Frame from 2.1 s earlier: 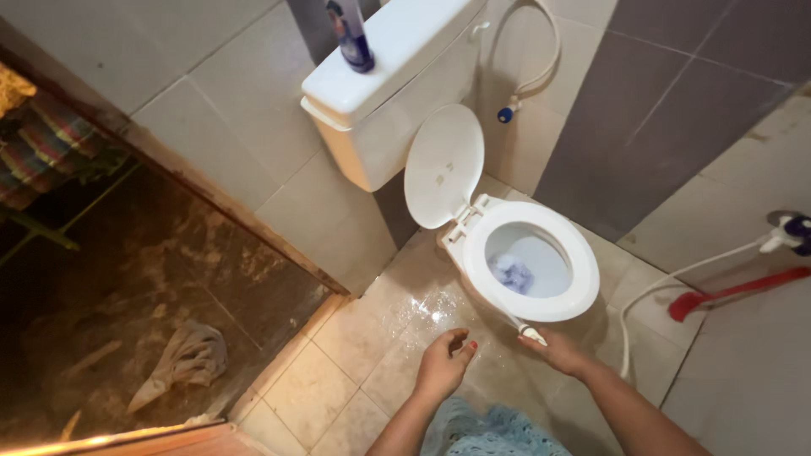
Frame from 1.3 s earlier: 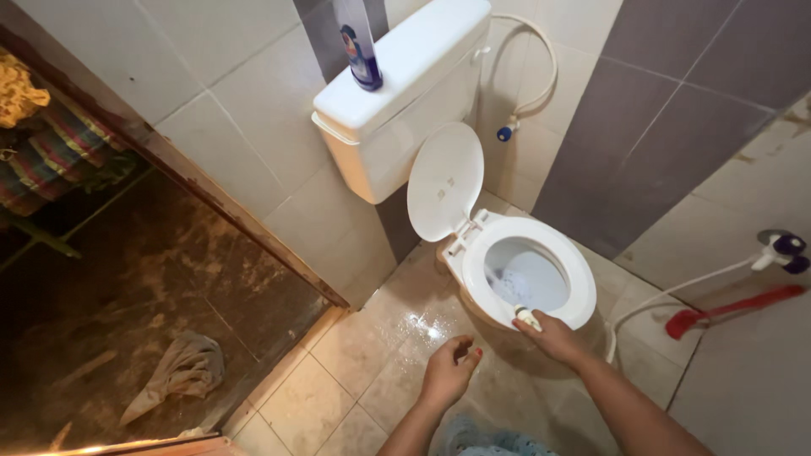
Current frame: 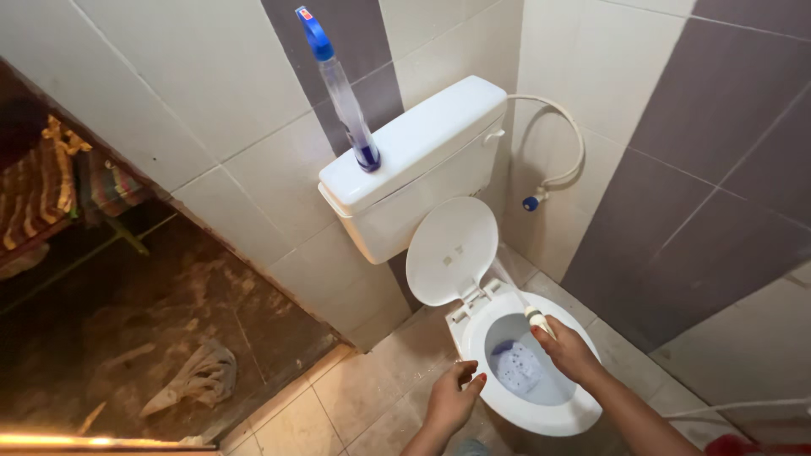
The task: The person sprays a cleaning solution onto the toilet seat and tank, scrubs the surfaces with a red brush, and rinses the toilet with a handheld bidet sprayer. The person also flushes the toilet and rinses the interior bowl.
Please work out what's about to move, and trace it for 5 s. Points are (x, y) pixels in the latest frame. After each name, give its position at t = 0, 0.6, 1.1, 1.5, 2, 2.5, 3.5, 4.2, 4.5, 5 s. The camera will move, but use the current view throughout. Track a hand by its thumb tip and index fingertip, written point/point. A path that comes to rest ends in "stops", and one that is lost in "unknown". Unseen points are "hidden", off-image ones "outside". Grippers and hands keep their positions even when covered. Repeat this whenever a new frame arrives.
white handheld bidet sprayer: (540, 323) (508, 328) (547, 311) (587, 354) (636, 391) (668, 416) (625, 445) (575, 416) (559, 384) (502, 394)
white toilet lid: (452, 251) (452, 251) (452, 251) (457, 255) (460, 256) (515, 303) (527, 365) stops
left hand: (483, 377)/(473, 364) (482, 369)/(472, 358) (476, 350)/(467, 341) (435, 271)/(418, 256) (428, 255)/(423, 247) (501, 344)/(502, 330) (548, 449)/(561, 434) outside/(602, 449) (584, 428)/(572, 400) (548, 394)/(543, 381)
right hand: (533, 327)/(538, 336) (501, 335)/(505, 338) (539, 312)/(544, 323) (584, 354)/(587, 376) (633, 390)/(630, 410) (662, 409)/(662, 437) (619, 448)/outside (574, 417)/(583, 418) (559, 387)/(560, 389) (462, 268)/(466, 255)

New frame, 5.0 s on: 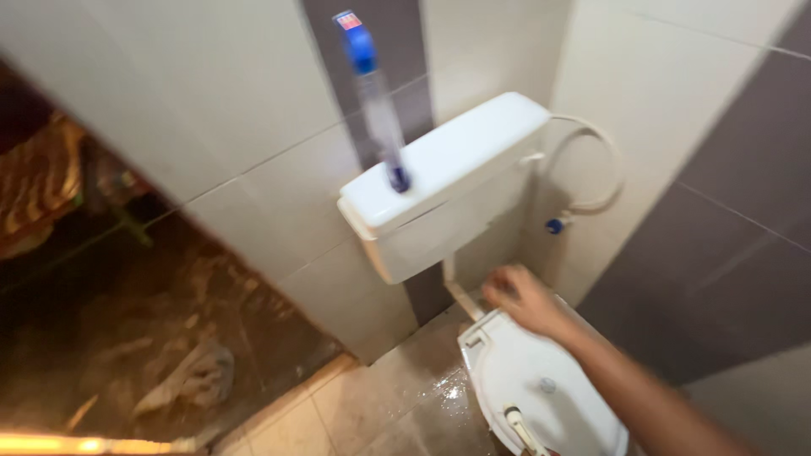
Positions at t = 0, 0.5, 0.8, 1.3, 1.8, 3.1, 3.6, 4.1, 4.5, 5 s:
white handheld bidet sprayer: (520, 427) (508, 422) (502, 419) (538, 441) outside outside outside outside outside outside
spray bottle with blue trigger: (380, 117) (391, 127) (431, 167) (647, 388) outside outside outside outside outside outside
right hand: (489, 294)/(494, 278) (348, 87)/(377, 52) (430, 140)/(441, 98) (636, 350)/(641, 332) outside outside outside outside outside outside

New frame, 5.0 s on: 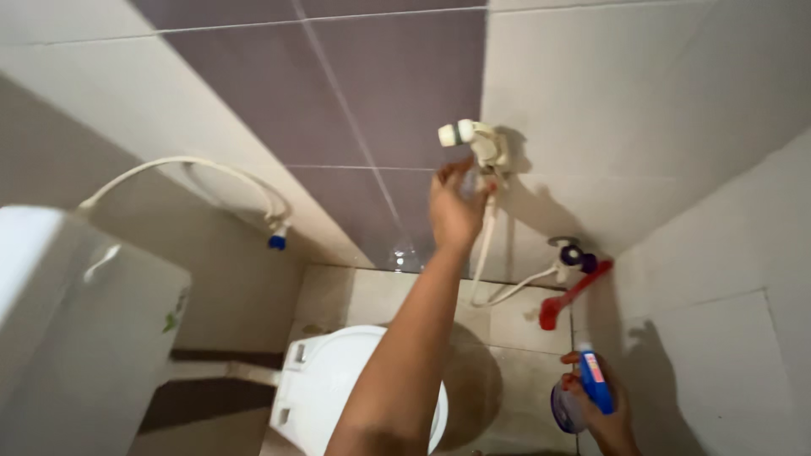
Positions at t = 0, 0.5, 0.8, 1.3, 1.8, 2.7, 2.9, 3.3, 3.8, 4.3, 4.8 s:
spray bottle with blue trigger: (579, 396) (456, 427) outside outside outside outside outside outside outside outside outside
left hand: (490, 192)/(468, 169) outside outside outside outside outside outside outside outside outside outside
right hand: (570, 380)/(570, 359) (444, 433)/(444, 427) (399, 447)/(411, 444) outside outside outside outside outside outside outside outside

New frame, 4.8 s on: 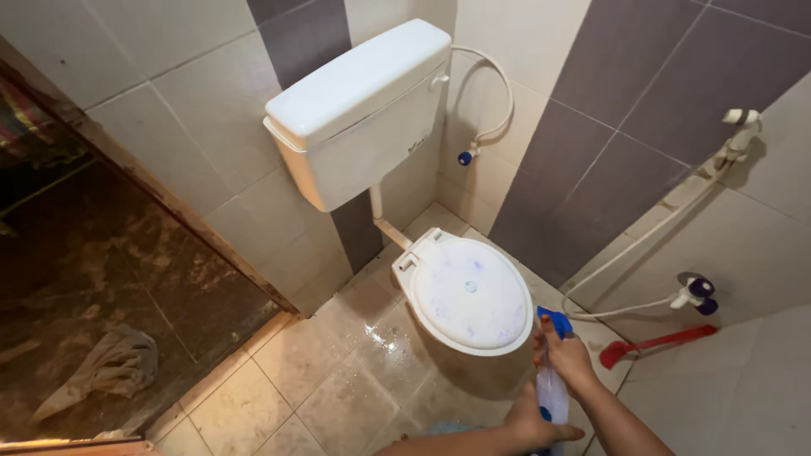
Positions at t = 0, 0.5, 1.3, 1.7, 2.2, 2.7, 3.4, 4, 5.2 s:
spray bottle with blue trigger: (551, 381) (537, 373) (530, 375) (504, 361) (486, 343) (482, 335) (460, 328) (473, 281) (312, 10)
left hand: (581, 436)/(539, 386) (568, 421)/(527, 378) (561, 420)/(521, 378) (536, 398)/(498, 370) (512, 379)/(481, 351) (499, 376)/(476, 342) (486, 366)/(462, 338) (498, 305)/(465, 282) (346, 50)/(280, 31)
right hand: (545, 316)/(536, 339) (526, 308)/(521, 332) (512, 311)/(509, 337) (481, 300)/(481, 324) (473, 280)/(471, 303) (481, 274)/(477, 298) (440, 271)/(444, 298) (484, 246)/(478, 244) (610, 282)/(597, 289)

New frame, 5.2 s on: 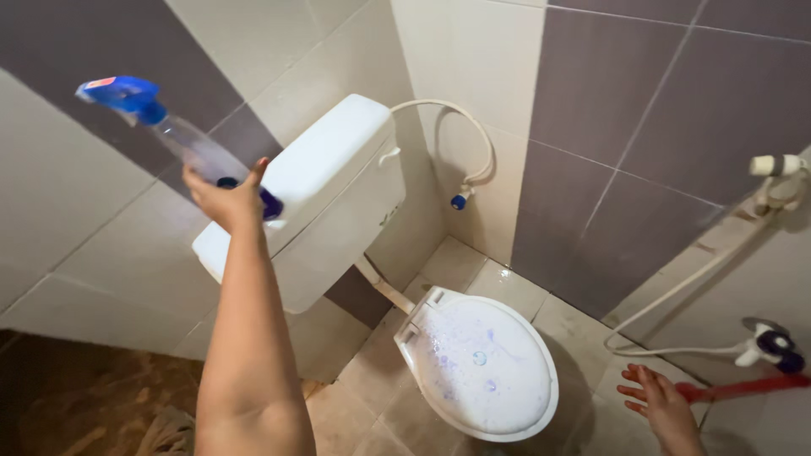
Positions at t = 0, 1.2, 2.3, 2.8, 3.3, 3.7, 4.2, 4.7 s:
spray bottle with blue trigger: (200, 152) hidden hidden (248, 166) stops
red toilet brush: (741, 389) (741, 389) (703, 435) (613, 389) (503, 393) (474, 374) (476, 367) (451, 342)
left hand: (267, 164)/(188, 165) (509, 391)/(491, 369) (500, 412)/(488, 396) (445, 409)/(434, 394) (340, 425)/(325, 410) (301, 407)/(280, 390) (269, 357)/(242, 335) (266, 351)/(233, 330)
right hand: (646, 368)/(632, 369) (749, 411)/(768, 412) (711, 453)/outside (646, 445)/(658, 454) (536, 437)/(536, 421) (502, 411)/(502, 389) (500, 408)/(499, 386) (479, 381)/(475, 358)

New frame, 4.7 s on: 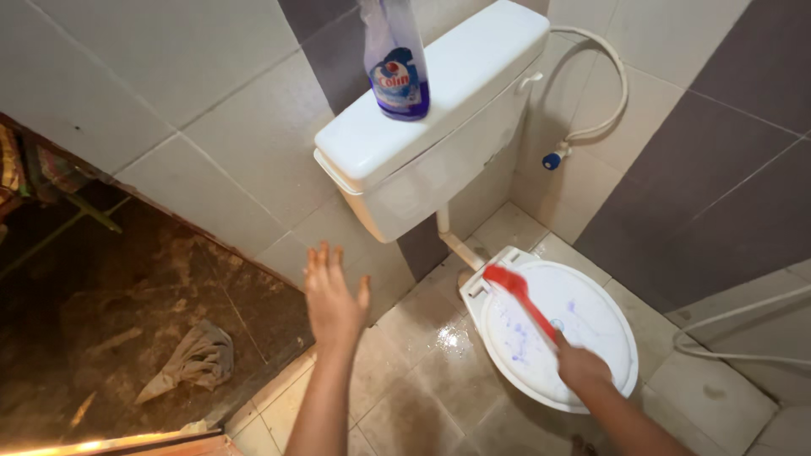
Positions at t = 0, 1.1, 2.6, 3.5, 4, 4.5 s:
red toilet brush: (531, 309) (550, 347) (617, 335) (535, 382) (527, 392) (582, 437)
left hand: (366, 275)/(335, 246) (322, 218)/(294, 177) (389, 196)/(374, 161) (393, 192)/(386, 159) stops
right hand: (564, 354)/(560, 330) (585, 394)/(579, 364) (621, 387)/(625, 360) (544, 442)/(545, 451) (525, 453)/(535, 443) outside

